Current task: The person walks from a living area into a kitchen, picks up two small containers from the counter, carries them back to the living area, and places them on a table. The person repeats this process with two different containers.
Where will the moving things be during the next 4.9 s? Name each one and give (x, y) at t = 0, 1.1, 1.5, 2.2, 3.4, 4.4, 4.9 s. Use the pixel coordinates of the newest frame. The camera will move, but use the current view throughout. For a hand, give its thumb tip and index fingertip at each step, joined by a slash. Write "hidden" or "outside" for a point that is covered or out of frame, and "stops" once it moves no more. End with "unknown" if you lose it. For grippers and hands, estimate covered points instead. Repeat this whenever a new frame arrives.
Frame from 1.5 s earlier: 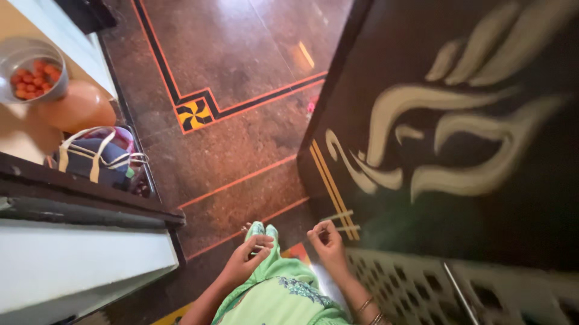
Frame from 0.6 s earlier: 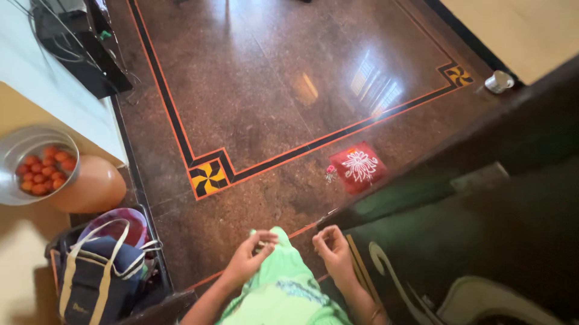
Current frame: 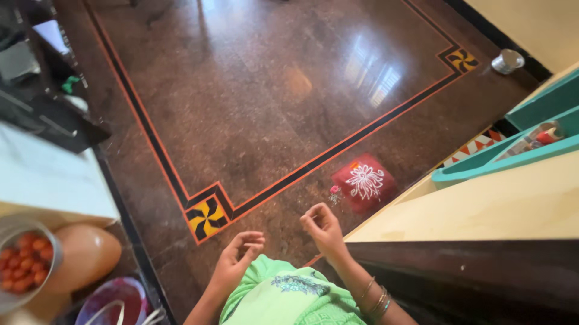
left hand: (256, 250)/(259, 238) (269, 67)/(274, 68) (304, 20)/(309, 22) outside outside outside outside
right hand: (303, 218)/(308, 218) (309, 78)/(312, 82) (346, 29)/(349, 33) outside outside/(523, 1) outside outside

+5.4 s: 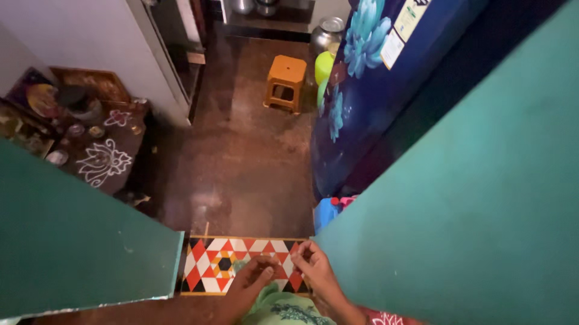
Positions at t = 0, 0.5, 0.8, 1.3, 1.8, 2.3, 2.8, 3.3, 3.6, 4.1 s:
left hand: (269, 270)/(275, 265) (214, 190)/(219, 187) (208, 150)/(215, 149) (223, 80)/(229, 81) (248, 44)/(253, 47) (232, 5)/(237, 8) outside outside outside outside
right hand: (294, 253)/(300, 255) (245, 167)/(250, 168) (237, 137)/(242, 137) (252, 81)/(256, 81) (263, 44)/(267, 44) (251, 1)/(254, 2) outside outside outside outside

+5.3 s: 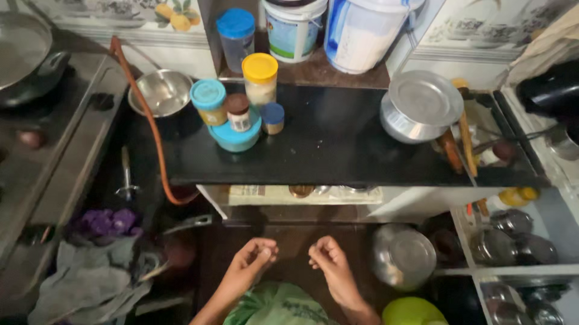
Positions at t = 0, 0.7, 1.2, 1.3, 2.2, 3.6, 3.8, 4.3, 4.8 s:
small jar with brown lid: (238, 112) (238, 112) (242, 116) (240, 114) (252, 156) (256, 184) (256, 214) (274, 311) outside
small jar with yellow lid and label: hidden outside outside outside outside (277, 95) (262, 146) (265, 279) outside
left hand: (266, 250)/(273, 246) (248, 166)/(239, 154) (250, 150)/(236, 137) (250, 150)/(236, 138) (272, 141)/(249, 127) (280, 161)/(246, 155) (279, 193)/(240, 193) (305, 312)/outside outside
right hand: (313, 253)/(316, 255) (253, 153)/(259, 138) (238, 109)/(244, 87) (236, 108)/(242, 89) (329, 41)/(339, 28) (278, 114)/(274, 96) (271, 163)/(258, 143) (284, 284)/(251, 271) outside

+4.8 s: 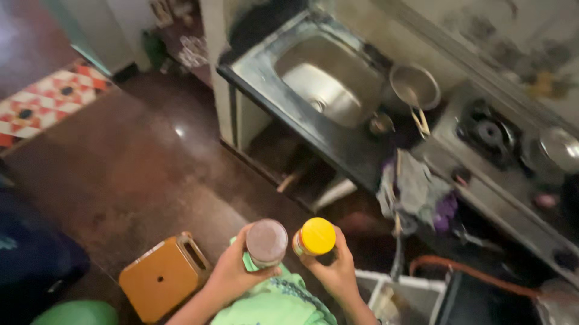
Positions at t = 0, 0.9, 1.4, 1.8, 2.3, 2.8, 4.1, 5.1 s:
small jar with brown lid: (266, 244) (196, 146) (73, 75) (7, 17) outside outside outside outside
small jar with yellow lid and label: (314, 238) (228, 128) (116, 46) outside outside outside outside outside
left hand: (280, 272)/(265, 226) (218, 157)/(185, 139) (97, 82)/(66, 70) (32, 25)/outside outside outside outside outside
right hand: (302, 255)/(315, 226) (231, 152)/(229, 127) (126, 73)/(125, 49) (61, 12)/outside outside outside outside outside

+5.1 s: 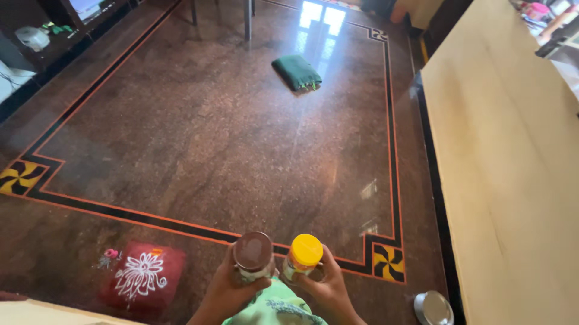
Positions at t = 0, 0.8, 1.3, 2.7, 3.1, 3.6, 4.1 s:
small jar with brown lid: (254, 255) (231, 146) (136, 102) outside outside outside outside
small jar with yellow lid and label: (303, 255) (263, 142) (173, 91) outside outside outside outside
left hand: (268, 283)/(255, 246) (245, 159)/(230, 142) (153, 109)/(132, 98) outside outside outside outside
right hand: (295, 279)/(303, 250) (260, 156)/(264, 137) (172, 102)/(175, 84) outside outside outside outside

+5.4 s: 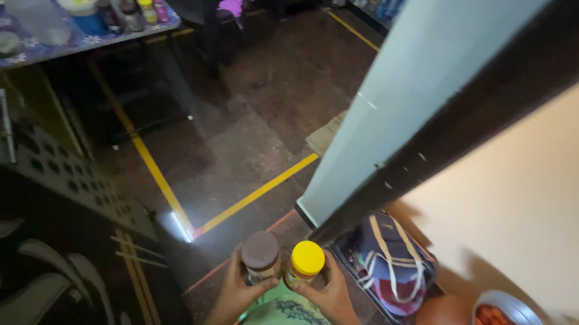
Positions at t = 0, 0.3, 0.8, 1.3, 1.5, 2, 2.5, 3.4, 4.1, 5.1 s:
small jar with brown lid: (261, 255) (238, 199) (245, 125) (222, 91) (199, 69) (153, 43) (108, 2) (37, 13) (27, 13) (29, 13)
small jar with yellow lid and label: (305, 263) (281, 194) (279, 124) (253, 92) (233, 72) (184, 43) (147, 3) (105, 7) (80, 15) (52, 12)
left hand: (275, 282)/(251, 240) (254, 216)/(231, 188) (258, 139)/(235, 120) (235, 102)/(212, 88) (212, 78)/(190, 67) (166, 48)/(146, 44) (124, 8)/(100, 1) (52, 14)/(27, 11) (42, 16)/(15, 9) (68, 40)/(55, 44)
right hand: (295, 286)/(308, 251) (273, 209)/(281, 187) (275, 134)/(282, 116) (249, 100)/(255, 87) (229, 79)/(233, 66) (181, 49)/(183, 37) (145, 6)/outside (101, 10)/(103, 1) (75, 16)/(77, 8) (63, 22)/(65, 11)

